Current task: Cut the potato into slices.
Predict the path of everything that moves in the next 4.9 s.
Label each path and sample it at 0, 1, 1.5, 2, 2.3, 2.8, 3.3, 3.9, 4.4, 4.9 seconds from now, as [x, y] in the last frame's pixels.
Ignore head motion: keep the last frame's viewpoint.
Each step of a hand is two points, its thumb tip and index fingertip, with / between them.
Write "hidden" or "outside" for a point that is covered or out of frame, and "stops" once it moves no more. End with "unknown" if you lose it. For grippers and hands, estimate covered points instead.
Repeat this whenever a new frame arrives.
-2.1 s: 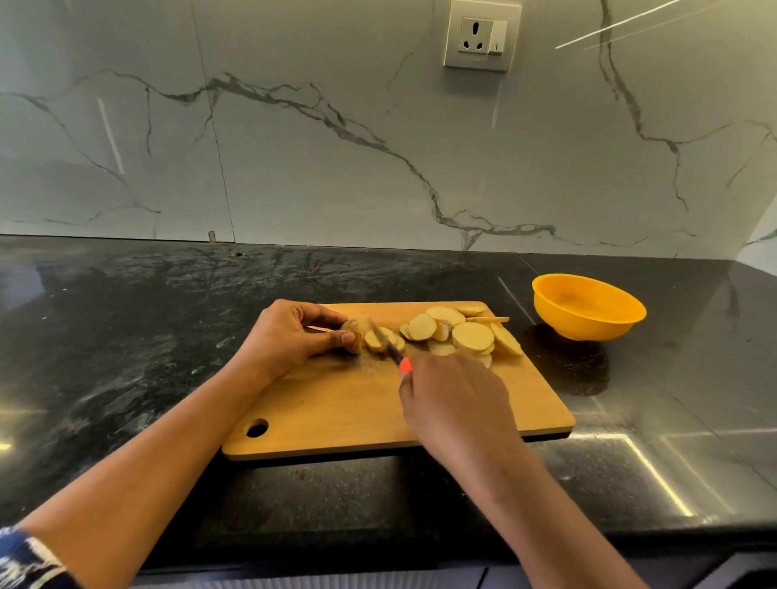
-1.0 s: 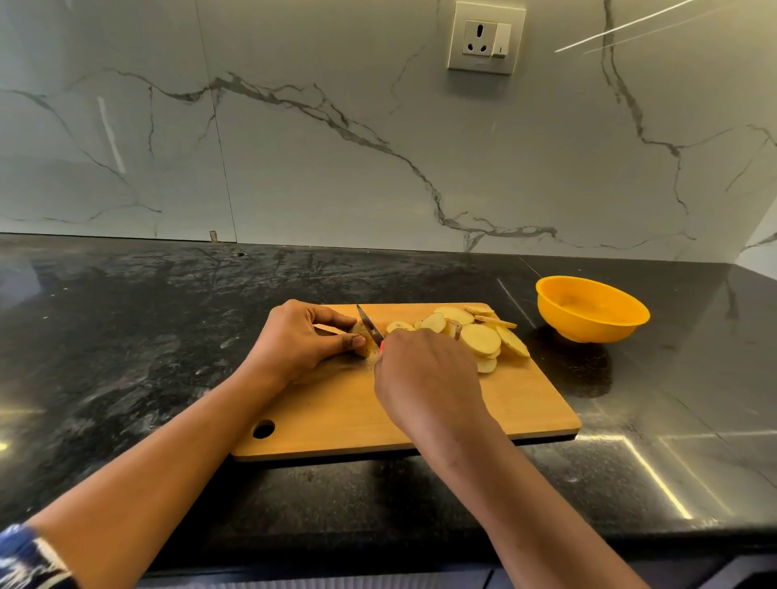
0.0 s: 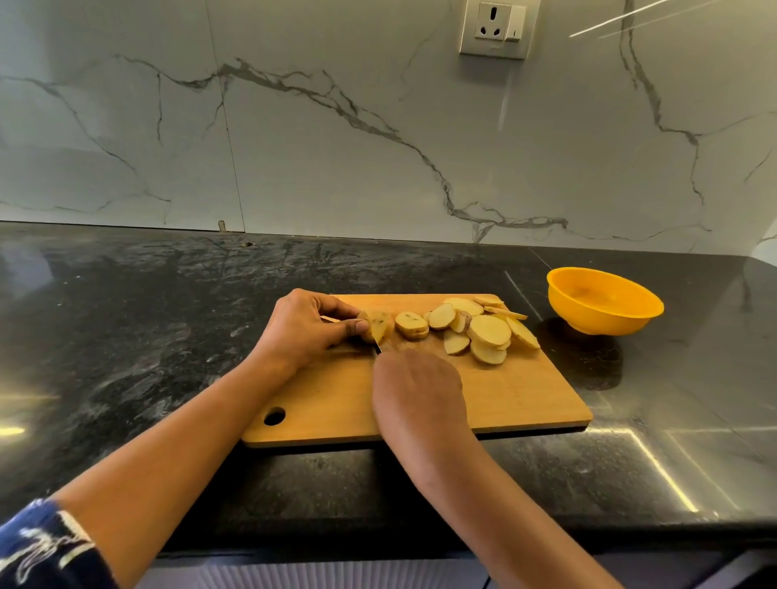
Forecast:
red-handled knife: [378, 350] [404, 371] [411, 339] [385, 341] [373, 335] [364, 329] [364, 331] [356, 341] [402, 338] [424, 293]
potato end piece: [367, 325] [346, 326] [346, 299] [353, 315] [350, 315] [348, 317] [347, 318] [344, 322] [335, 324] [329, 330]
small potato slice: hidden hidden hidden hidden hidden hidden hidden [368, 325] [393, 318] [436, 322]
left hand: [368, 323]/[361, 314] [362, 344]/[361, 301] [358, 319]/[355, 284] [353, 324]/[360, 297] [352, 326]/[350, 301] [351, 326]/[348, 304] [349, 327]/[346, 304] [349, 327]/[343, 304] [346, 326]/[338, 305] [332, 347]/[339, 307]
right hand: [379, 375]/[377, 372] [408, 376]/[410, 379] [409, 343]/[413, 356] [381, 342]/[385, 347] [373, 344]/[376, 345] [363, 343]/[367, 344] [362, 349]/[363, 345] [365, 363]/[361, 360] [402, 341]/[407, 349] [424, 296]/[426, 297]

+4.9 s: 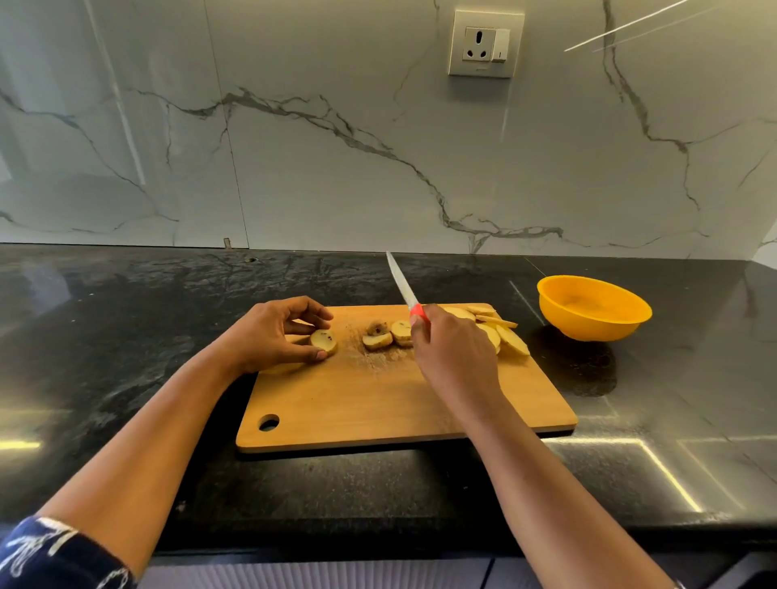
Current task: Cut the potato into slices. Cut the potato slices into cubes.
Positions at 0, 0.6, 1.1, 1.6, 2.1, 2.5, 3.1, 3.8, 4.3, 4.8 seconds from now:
red-handled knife: [413, 304] [441, 306] [450, 300] [510, 287] [496, 293] [483, 273] [382, 330] [379, 358] [369, 351] [389, 380]
potato end piece: [323, 340] [342, 336] [385, 333] [411, 333] [407, 330] [400, 327] [352, 347] stops
pile of potato slices: [483, 332] [483, 332] [483, 332] [481, 334] [474, 332] [468, 334] stops
small potato slice: [376, 329] [376, 329] [376, 329] [443, 318] [434, 314] [414, 321] stops
left hand: [325, 357]/[332, 318] [350, 347]/[355, 310] [388, 344]/[399, 308] [427, 285]/[419, 292] [424, 265]/[425, 278] [401, 338]/[399, 310] [368, 360]/[344, 331] [357, 345]/[346, 336] stops
right hand: [411, 306]/[415, 308] [440, 309]/[442, 305] [450, 300]/[450, 302] [507, 283]/[495, 307] [498, 288]/[484, 312] [486, 273]/[474, 298] [383, 328]/[384, 334] [371, 353]/[374, 345] [370, 359]/[369, 351] [391, 387]/[386, 385]

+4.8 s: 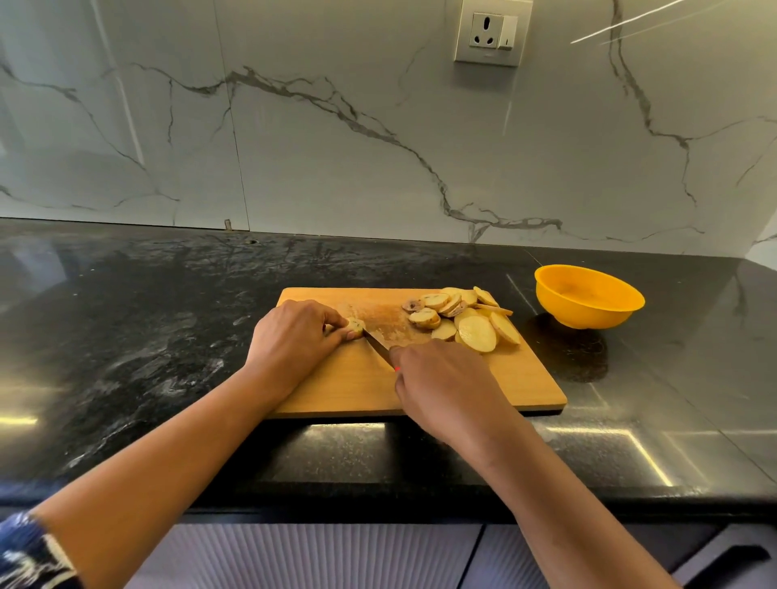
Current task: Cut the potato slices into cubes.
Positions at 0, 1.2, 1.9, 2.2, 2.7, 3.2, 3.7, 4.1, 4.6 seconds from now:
red-handled knife: [388, 357] [374, 356] [371, 344] [359, 338] [364, 361] [419, 296] [415, 309] [415, 311] [409, 328]
left hand: [358, 323]/[344, 313] [350, 324]/[339, 315] [343, 326]/[337, 316] [344, 325]/[339, 317] [344, 324]/[336, 315] [386, 357]/[372, 297] [373, 334]/[377, 310] [348, 338]/[375, 326] [360, 326]/[349, 295]
right hand: [391, 363]/[386, 363] [382, 363]/[376, 359] [364, 338]/[362, 327] [360, 344]/[358, 341] [374, 368]/[364, 349] [417, 292]/[422, 266] [414, 306]/[417, 278] [413, 307]/[417, 278] [406, 325]/[403, 306]

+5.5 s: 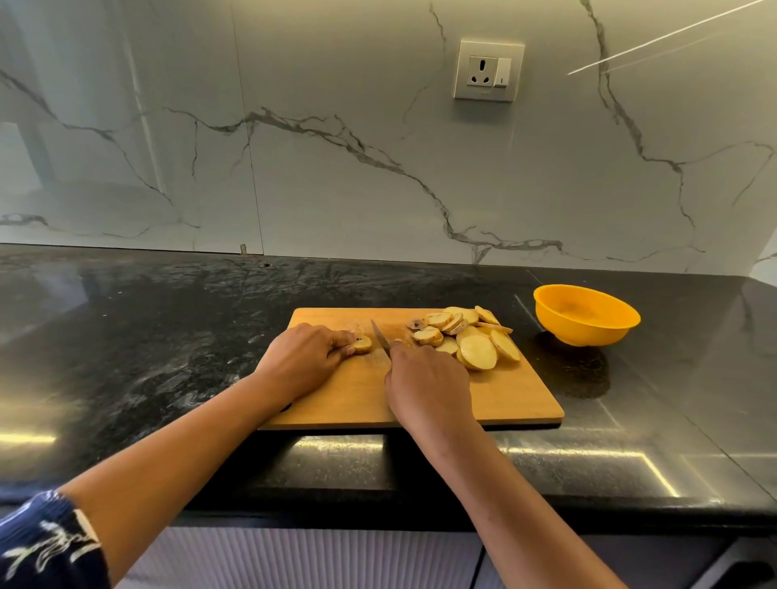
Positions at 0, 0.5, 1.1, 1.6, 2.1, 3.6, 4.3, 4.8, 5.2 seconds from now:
red-handled knife: [388, 349] [366, 342] [371, 354] [368, 364] [370, 353] [448, 361] [427, 367] [426, 367] [437, 365]
potato end piece: [361, 344] [362, 343] [357, 345] [362, 342] [357, 343] [356, 341] [349, 331] [344, 327] [346, 335]
left hand: [354, 340]/[357, 327] [359, 340]/[358, 332] [350, 338]/[348, 330] [351, 335]/[347, 328] [339, 341]/[343, 331] [373, 354]/[374, 309] [354, 322]/[360, 304] [352, 330]/[354, 318] [370, 349]/[372, 321]
right hand: [390, 356]/[389, 350] [370, 360]/[369, 358] [371, 357]/[366, 341] [375, 374]/[369, 368] [368, 349]/[362, 332] [444, 362]/[439, 345] [421, 368]/[421, 337] [420, 369]/[423, 330] [430, 364]/[433, 329]

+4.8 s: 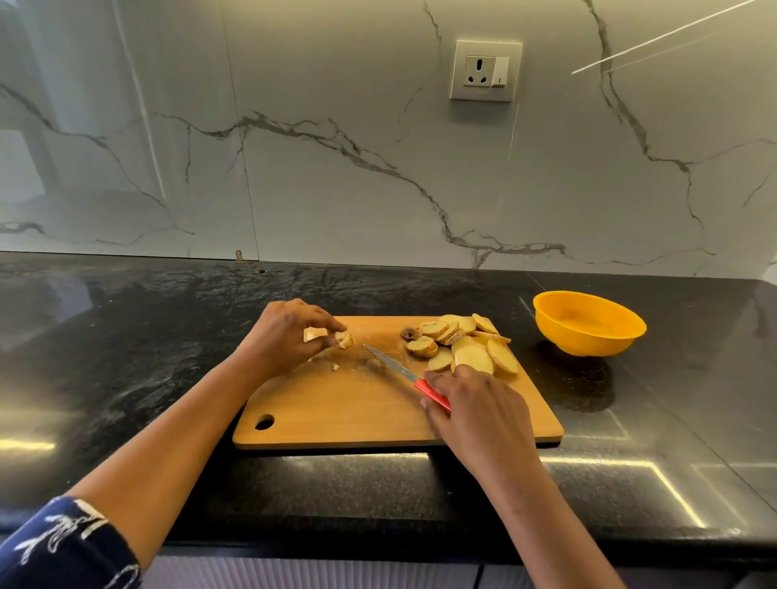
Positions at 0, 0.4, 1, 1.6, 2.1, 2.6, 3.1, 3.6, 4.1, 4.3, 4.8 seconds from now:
red-handled knife: [416, 381] [429, 379] [429, 379] [462, 329] [453, 326] [428, 350] [413, 362] [406, 375] [397, 367] [384, 364] [411, 391]
potato end piece: [334, 338] [336, 346] [306, 331] hidden hidden hidden hidden hidden [306, 327] stops
small potato slice: [410, 334] [410, 334] [410, 334] [410, 334] [386, 319] [353, 365] [369, 360] [370, 352] stops
left hand: [342, 341]/[344, 328] [359, 361]/[364, 331] [307, 287]/[328, 299] [393, 332]/[408, 304] [385, 328]/[382, 311] [349, 367]/[346, 324] [362, 364]/[366, 332] [369, 362]/[364, 337] [371, 362]/[366, 350] [370, 363]/[363, 361] [365, 360]/[366, 344]
right hand: [410, 384]/[414, 342] [420, 379]/[425, 341] [423, 379]/[429, 346] [460, 328]/[467, 308] [457, 332]/[464, 310] [423, 356]/[431, 328] [408, 365]/[409, 344] [399, 373]/[399, 354] [397, 371]/[399, 371] [387, 369]/[389, 369] [408, 390]/[409, 390]

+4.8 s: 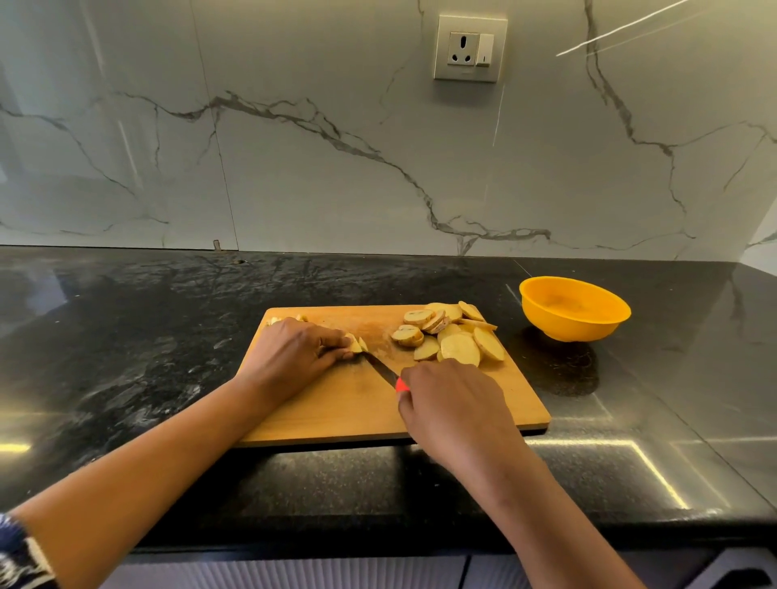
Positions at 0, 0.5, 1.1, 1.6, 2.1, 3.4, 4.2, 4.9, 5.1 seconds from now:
red-handled knife: [397, 383] [374, 360] [356, 356] [386, 388] [385, 376] [361, 360] [346, 363] [332, 367] [322, 367]
small potato slice: [354, 344] [350, 344] [352, 343] [352, 343] [352, 342] [328, 343] [318, 346] stops
left hand: [349, 351]/[350, 335] [341, 363]/[346, 351] [345, 361]/[347, 352] [340, 352]/[339, 340] [343, 350]/[349, 335] [320, 347]/[324, 339] [315, 346]/[319, 342] [308, 343]/[309, 340] [309, 342]/[309, 342]
right hand: [394, 382]/[395, 381] [371, 358]/[375, 362] [358, 375]/[357, 373] [382, 394]/[382, 391] [376, 375]/[378, 374] [358, 361]/[360, 354] [344, 362]/[346, 362] [331, 369]/[334, 366] [322, 371]/[326, 368]

